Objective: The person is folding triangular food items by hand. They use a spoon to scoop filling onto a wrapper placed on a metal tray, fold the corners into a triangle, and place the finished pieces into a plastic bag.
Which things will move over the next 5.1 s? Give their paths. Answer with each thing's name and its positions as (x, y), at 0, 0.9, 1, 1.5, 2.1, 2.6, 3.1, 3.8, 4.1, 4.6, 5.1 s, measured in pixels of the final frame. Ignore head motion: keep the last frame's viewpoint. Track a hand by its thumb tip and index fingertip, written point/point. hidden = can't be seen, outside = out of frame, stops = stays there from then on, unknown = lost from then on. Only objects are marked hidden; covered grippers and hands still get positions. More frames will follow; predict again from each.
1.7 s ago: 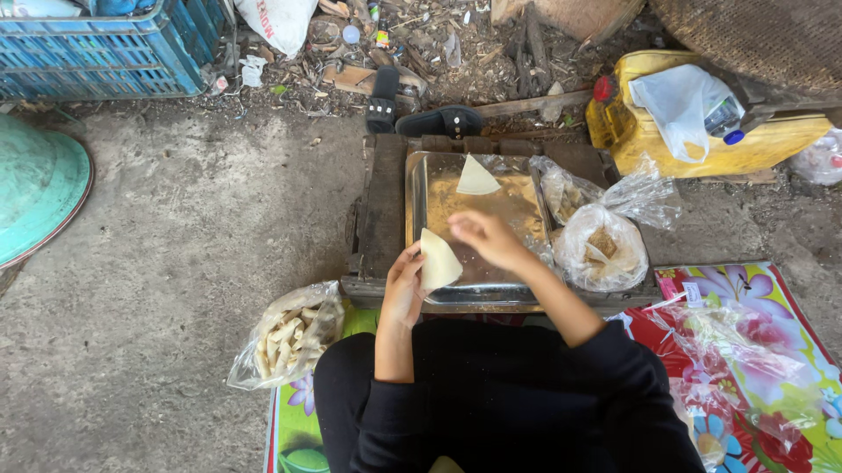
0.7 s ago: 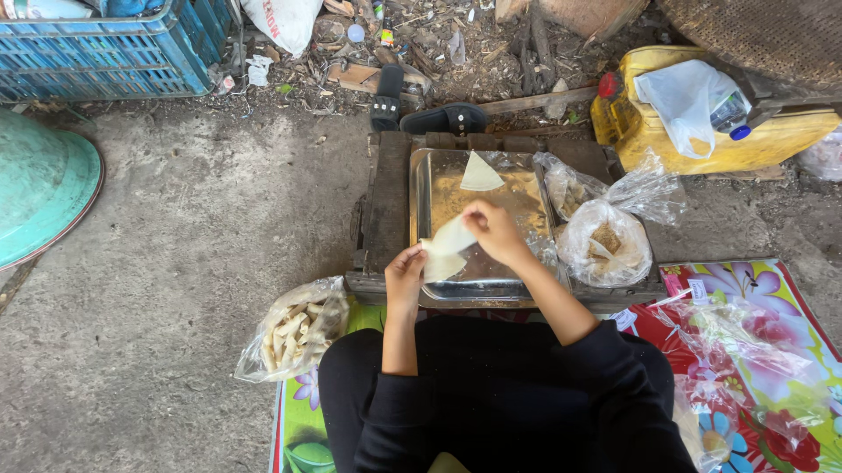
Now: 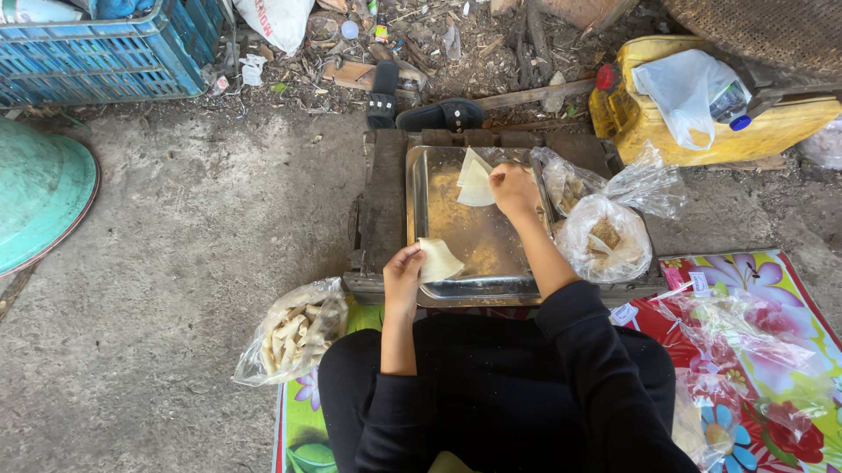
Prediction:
triangular pastry wrapper: hidden (441, 257) (444, 255) (483, 214) (478, 203) stops
triangular pastry wrapper: hidden hidden hidden hidden hidden hidden hidden (450, 254) (478, 216) stops
left hand: (422, 252)/(425, 245) (417, 249)/(425, 244) (417, 249)/(425, 244) (420, 252)/(425, 244) (423, 253)/(427, 245) (421, 253)/(426, 245) (426, 254)/(430, 247) (424, 253)/(426, 250) (420, 254)/(422, 247) (422, 254)/(423, 246) (438, 261)/(443, 249)
right hand: (494, 179)/(492, 179) (448, 251)/(453, 248) (450, 246)/(454, 243) (492, 205)/(492, 199) (494, 197)/(494, 191) (490, 200)/(496, 181) (447, 254)/(452, 248) (460, 241)/(459, 238) (493, 209)/(493, 203) (498, 203)/(495, 196) (464, 256)/(456, 238)

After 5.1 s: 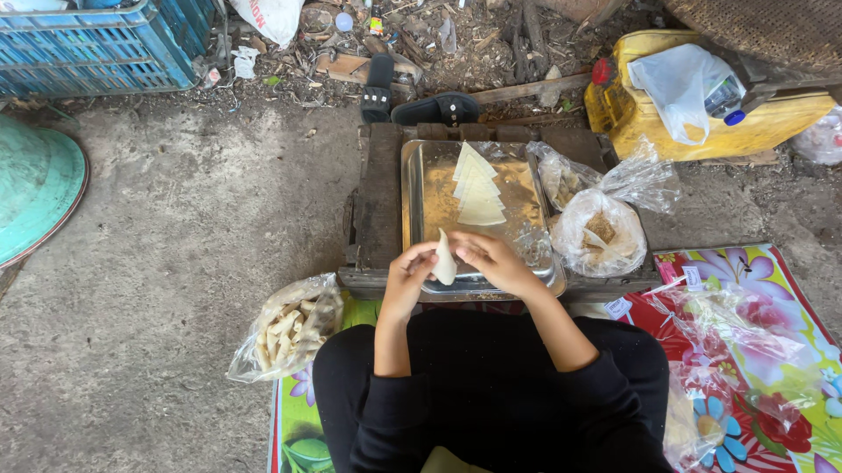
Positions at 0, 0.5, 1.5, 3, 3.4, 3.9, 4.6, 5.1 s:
triangular pastry wrapper: (445, 259) (479, 232) stops
clear plastic bag of wrappers: (691, 418) (691, 418) (691, 418) (668, 364) (630, 401) (627, 394) (637, 388) (746, 430)
left hand: (434, 256)/(439, 245) (461, 252)/(460, 239) (458, 252)/(460, 241) (632, 412)/(647, 407) (610, 384)/(619, 369) (611, 379)/(614, 362) (606, 372)/(608, 366) (523, 311)/(544, 299)
right hand: (460, 252)/(452, 234) (483, 217)/(486, 210) (627, 285)/(632, 274) (690, 381)/(694, 383) (640, 462)/(648, 445) (631, 454)/(631, 436) (698, 403)/(690, 398) (822, 421)/(820, 421)

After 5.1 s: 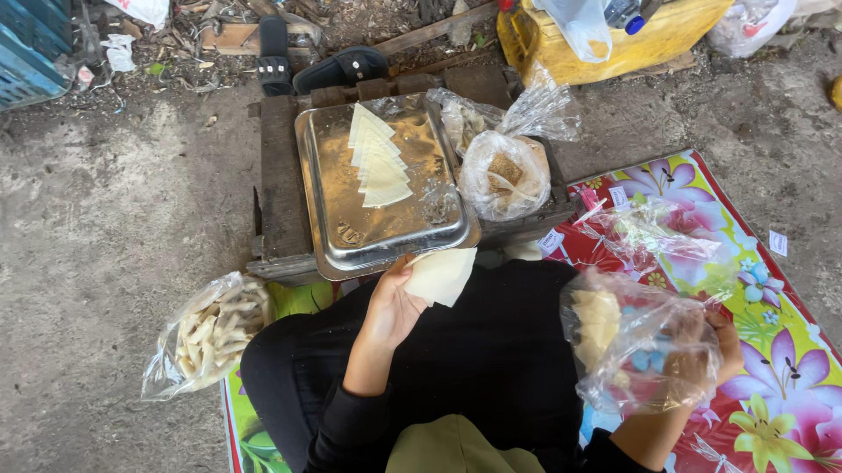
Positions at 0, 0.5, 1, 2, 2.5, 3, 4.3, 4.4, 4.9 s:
clear plastic bag of wrappers: (634, 342) (610, 350) stops
triangular pastry wrapper: hidden hidden (398, 255) (359, 210) (368, 206) stops
triangular pastry wrapper: (442, 275) (434, 279) (385, 249) (324, 238) (352, 244) (381, 217) (400, 233) stops
left hand: (406, 269)/(429, 253) (400, 267)/(417, 249) (366, 255)/(368, 248) (302, 245)/(307, 243) (328, 247)/(331, 240) (365, 226)/(365, 220) (386, 223)/(383, 208) (388, 222)/(382, 209) (383, 212)/(381, 207)
right hand: (706, 320)/(705, 320) (650, 301)/(667, 284) (426, 242)/(426, 234) (398, 216)/(396, 210) (400, 233)/(384, 207) (396, 219)/(391, 211) (460, 223)/(443, 195) (467, 216)/(450, 187) (463, 220)/(434, 200)

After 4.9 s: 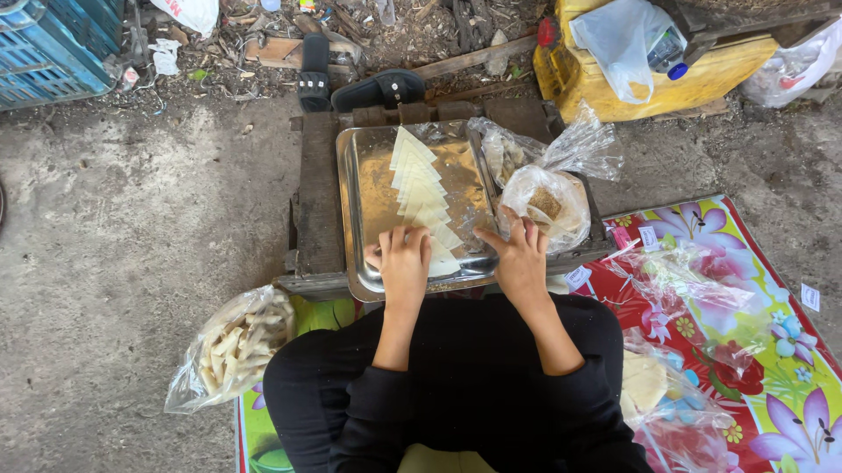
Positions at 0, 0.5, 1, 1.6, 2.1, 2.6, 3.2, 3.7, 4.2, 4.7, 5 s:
left hand: (427, 239)/(425, 234) (424, 230)/(422, 225) (423, 258)/(412, 239) (426, 259)/(408, 235) (427, 260)/(409, 236) (428, 260)/(404, 230) (429, 258)/(407, 230) (424, 255)/(407, 221) (424, 251)/(412, 226) (423, 246)/(412, 224) (423, 244)/(411, 219)
right hand: (506, 252)/(479, 230) (505, 262)/(475, 239) (503, 264)/(469, 244) (454, 241)/(434, 216) (457, 255)/(418, 231) (509, 241)/(481, 219) (515, 258)/(472, 248) (503, 243)/(465, 225) (458, 237)/(419, 210) (454, 231)/(448, 203) (452, 235)/(427, 202)

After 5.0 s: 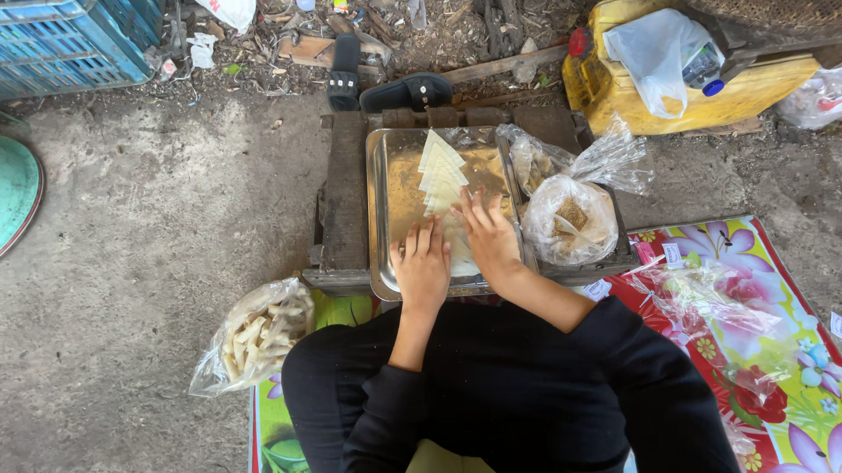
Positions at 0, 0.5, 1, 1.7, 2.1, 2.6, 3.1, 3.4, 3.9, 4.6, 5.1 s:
left hand: (447, 242)/(436, 217) (442, 234)/(435, 218) (441, 236)/(435, 217) (443, 237)/(434, 216) (432, 226)/(425, 208) (435, 205)/(428, 178) stops
right hand: (475, 235)/(453, 201) (555, 177)/(538, 177) (548, 190)/(541, 189) (554, 191)/(544, 194) (548, 174)/(528, 165) (485, 205)/(452, 198) (477, 199)/(450, 172) (479, 207)/(444, 191) (477, 182)/(439, 173) (479, 152)/(434, 146) (481, 126)/(452, 105)

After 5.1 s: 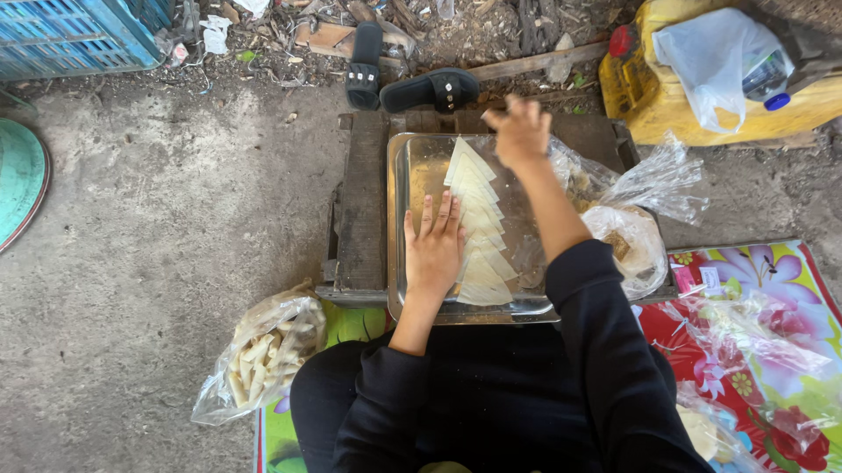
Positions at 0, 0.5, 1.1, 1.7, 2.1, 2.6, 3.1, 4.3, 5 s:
left hand: (464, 228)/(455, 199) (464, 230)/(456, 200) (463, 230)/(455, 200) (461, 229)/(455, 200) (461, 228)/(454, 199) (461, 229)/(453, 202) (461, 228)/(453, 199) (459, 229)/(466, 196) (463, 254)/(457, 230)
right hand: (512, 137)/(481, 112) (596, 211)/(571, 202) (593, 215)/(578, 210) (587, 208)/(581, 211) (590, 197)/(564, 186) (525, 221)/(480, 186) (519, 206)/(466, 196) (538, 278)/(482, 257) (516, 229)/(473, 206)

